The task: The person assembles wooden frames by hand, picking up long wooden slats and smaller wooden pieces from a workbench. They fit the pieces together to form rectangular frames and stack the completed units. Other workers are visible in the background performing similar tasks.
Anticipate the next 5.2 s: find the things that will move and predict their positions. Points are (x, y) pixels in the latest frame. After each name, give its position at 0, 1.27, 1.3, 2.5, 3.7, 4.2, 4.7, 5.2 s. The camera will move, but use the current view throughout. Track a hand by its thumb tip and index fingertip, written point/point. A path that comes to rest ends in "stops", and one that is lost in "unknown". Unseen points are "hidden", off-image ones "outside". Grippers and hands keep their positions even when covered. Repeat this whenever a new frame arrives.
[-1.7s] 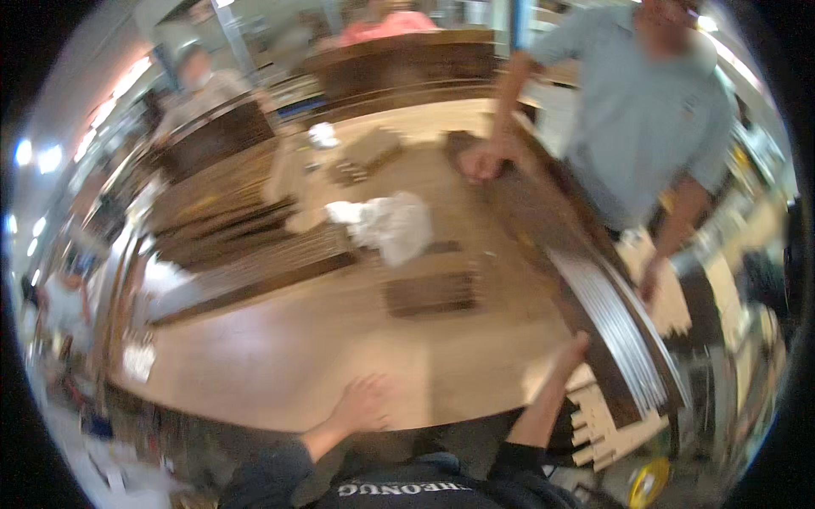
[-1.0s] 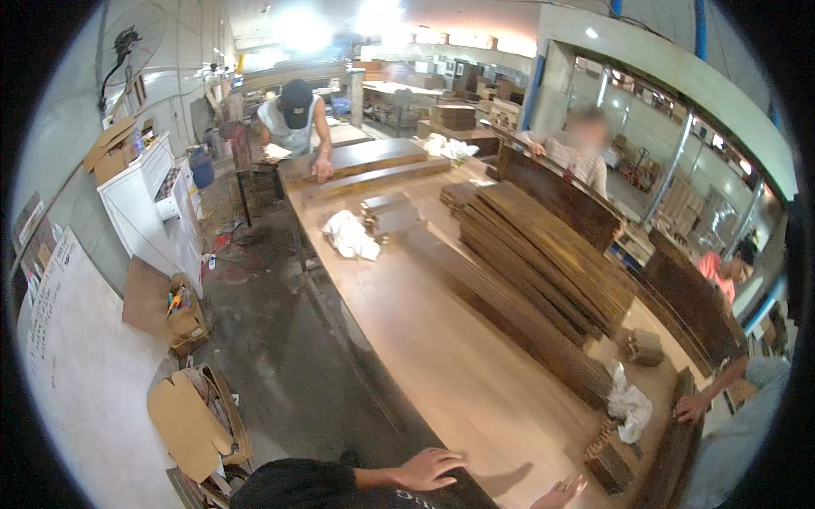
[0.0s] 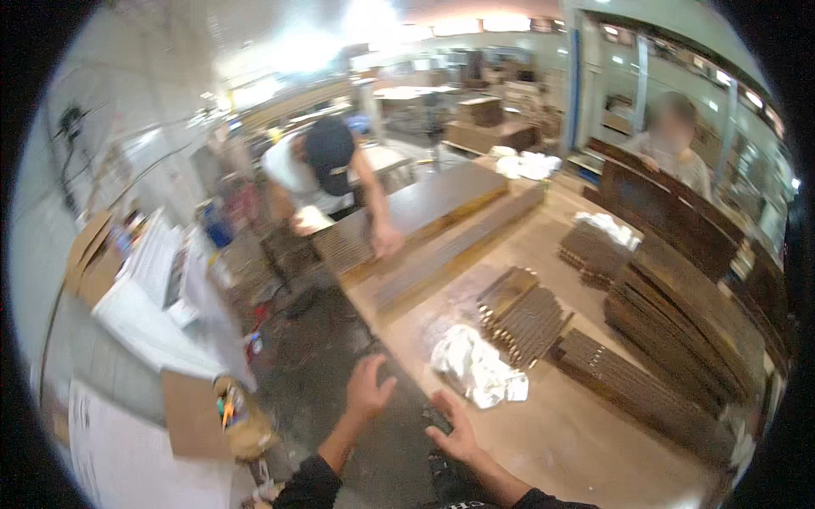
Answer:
bundle of long dark wooden slats: (461, 251) (388, 416) (393, 418) (653, 473) (746, 350) (766, 312) (750, 293) (728, 298)
left hand: (393, 379)/(381, 357) outside/(295, 504) outside/(297, 506) outside/(502, 505) unknown
right hand: (427, 429)/(440, 396) (390, 450)/(357, 447) (391, 456)/(358, 452) (676, 507)/(670, 488) unknown

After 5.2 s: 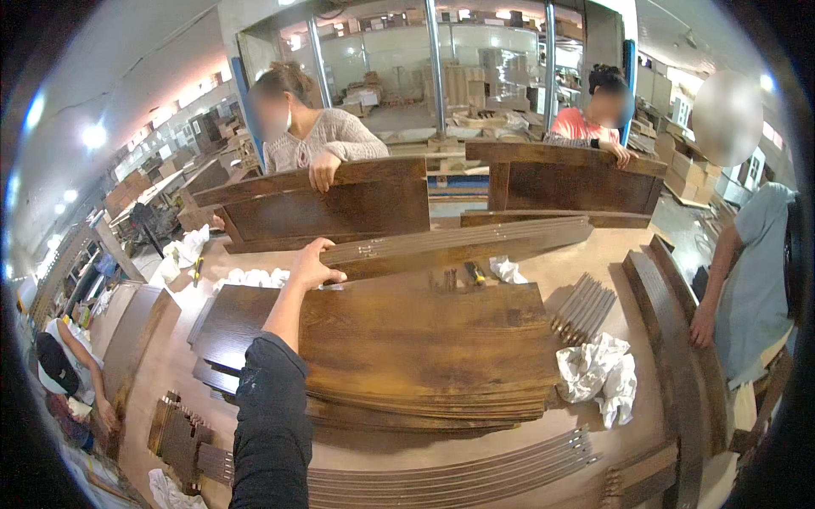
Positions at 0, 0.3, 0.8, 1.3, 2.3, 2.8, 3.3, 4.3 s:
bundle of long dark wooden slats: (456, 247) (470, 246) (489, 250) (534, 244) stops
short wooden piece with dowels: (647, 487) (647, 487) (647, 487) (647, 487) (647, 487) (646, 492) outside outside
left hand: (341, 277)/(330, 248) (354, 274)/(348, 243) (352, 287)/(353, 265) outside outside outside outside outside
right hand: outside outside outside outside outside/(433, 497) outside/(628, 503) outside outside

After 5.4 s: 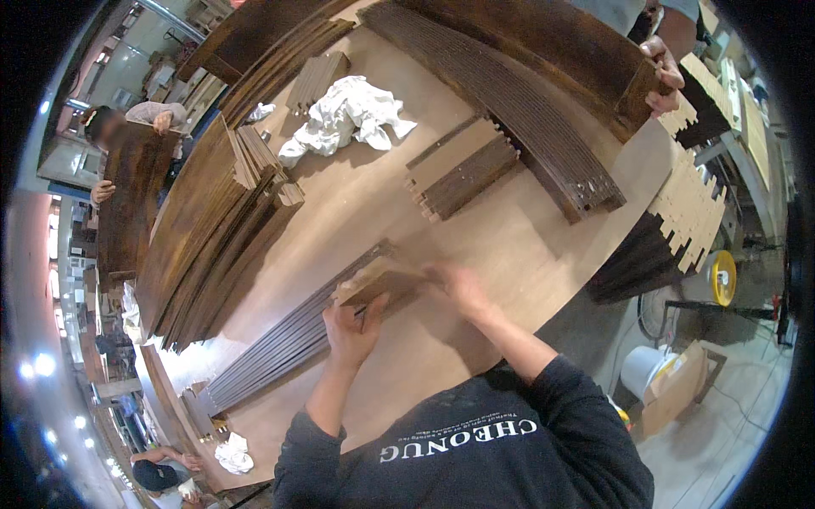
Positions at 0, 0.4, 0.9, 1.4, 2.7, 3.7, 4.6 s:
short wooden piece with dowels: (379, 282) (349, 304) (399, 308) (435, 277) (450, 303) (383, 333) (385, 339)
long grooved wooden slat: (303, 355) (303, 355) (303, 355) (299, 368) (334, 370) (321, 370) (330, 360)
wide thin dark wooden panel: (189, 223) (189, 223) (189, 223) (189, 223) (189, 237) (288, 367) (298, 366)
left hand: (373, 303)/(364, 284) (360, 318)/(334, 295) (414, 319)/(399, 290) (393, 328)/(384, 310) (169, 301)/(171, 301) (208, 424)/(207, 422) (216, 411)/(214, 409)
right hand: (427, 288)/(423, 267) (433, 293)/(425, 270) (488, 291)/(488, 266) (426, 276)/(457, 237) (432, 300)/(462, 268) (395, 310)/(411, 253) (414, 286)/(416, 268)

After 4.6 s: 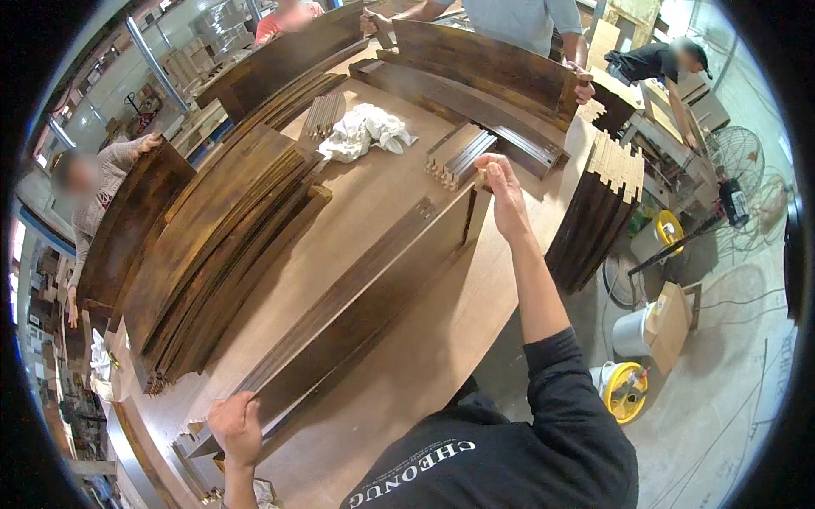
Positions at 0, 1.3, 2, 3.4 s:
short wooden piece with dowels: (475, 209) (480, 210) (472, 209) (517, 168)
wide thin dark wooden panel: (359, 322) (357, 321) (359, 321) (342, 325)
left hand: (253, 403)/(251, 399) (229, 411)/(229, 414) (235, 423)/(234, 422) (283, 415)/(238, 421)
right hand: (487, 165)/(480, 165) (491, 165)/(486, 168) (481, 164)/(480, 166) (510, 145)/(518, 130)

